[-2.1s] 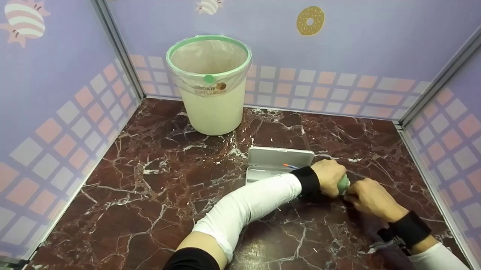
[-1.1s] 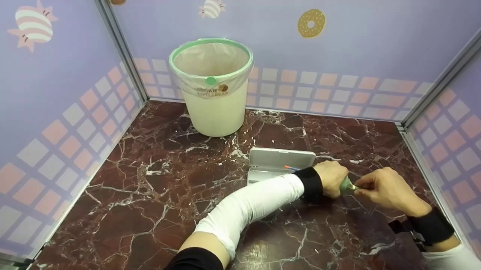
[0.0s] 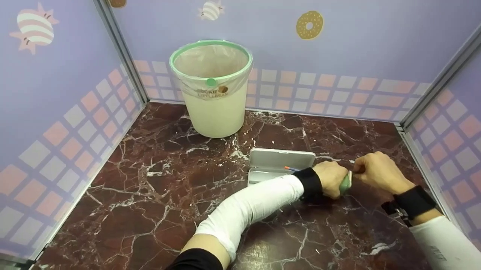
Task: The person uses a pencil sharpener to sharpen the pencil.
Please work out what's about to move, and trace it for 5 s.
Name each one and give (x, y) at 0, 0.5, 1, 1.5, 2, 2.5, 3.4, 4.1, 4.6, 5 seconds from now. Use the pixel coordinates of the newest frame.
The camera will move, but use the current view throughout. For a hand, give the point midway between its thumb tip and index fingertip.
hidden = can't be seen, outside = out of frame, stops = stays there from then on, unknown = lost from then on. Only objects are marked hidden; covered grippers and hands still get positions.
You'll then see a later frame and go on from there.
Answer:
right hand: (352, 174) (347, 177) (344, 182) (345, 184) (346, 189) (345, 190) (344, 192) (346, 198) (353, 182) (355, 178)

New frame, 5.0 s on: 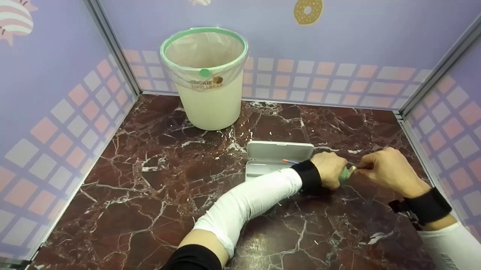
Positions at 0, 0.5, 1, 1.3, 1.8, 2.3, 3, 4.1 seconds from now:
right hand: (354, 169) (348, 176) (349, 181) (346, 187) (346, 189) (356, 190) (353, 177) (344, 180)

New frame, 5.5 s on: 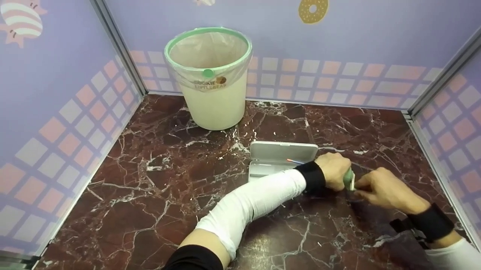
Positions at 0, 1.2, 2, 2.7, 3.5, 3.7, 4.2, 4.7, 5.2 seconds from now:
right hand: (353, 191) (358, 170) (359, 180) (352, 191) (357, 180) (358, 175) (351, 173) (350, 183) (348, 187)

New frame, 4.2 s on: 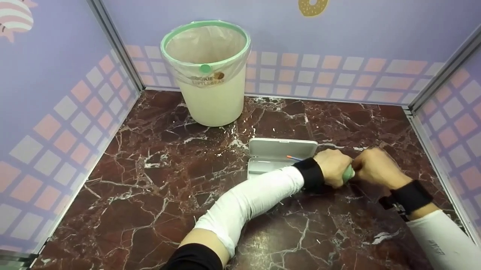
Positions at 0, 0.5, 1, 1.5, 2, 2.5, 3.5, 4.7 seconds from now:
right hand: (350, 170) (350, 179) (348, 184) (348, 188) (358, 171) (349, 169) (348, 185) (356, 169)

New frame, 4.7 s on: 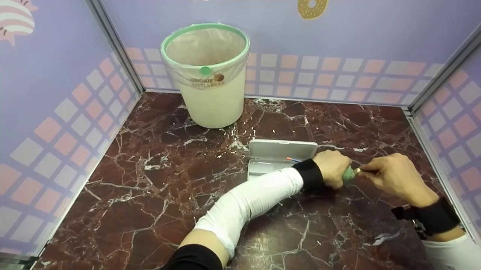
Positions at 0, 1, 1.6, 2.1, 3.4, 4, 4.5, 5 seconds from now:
green hand-crank pencil sharpener: (347, 174) (347, 174) (347, 175) (347, 175) (347, 174) (345, 176) (336, 174) (331, 170)
blue pencil with orange eraser: (297, 160) (297, 160) (297, 160) (297, 160) (297, 160) (297, 160) (317, 166) (316, 168)
left hand: (335, 175) (337, 174) (336, 174) (336, 174) (336, 173) (339, 171) (317, 167) (309, 165)
right hand: (357, 170) (351, 168) (355, 180) (347, 187) (351, 177) (348, 183) (338, 170) (321, 171)

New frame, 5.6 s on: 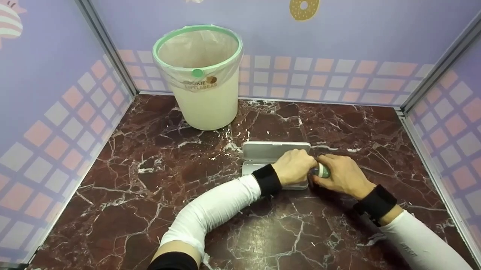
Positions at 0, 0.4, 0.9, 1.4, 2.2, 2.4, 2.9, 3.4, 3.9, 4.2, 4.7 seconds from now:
blue pencil with orange eraser: hidden hidden hidden hidden (307, 169) (302, 166) (284, 161) (281, 150) (282, 145) (282, 145) (283, 150)
left hand: (305, 168) (302, 167) (301, 168) (303, 166) (296, 166) (287, 165) (268, 161) (278, 155) (281, 150) (280, 150) (281, 154)

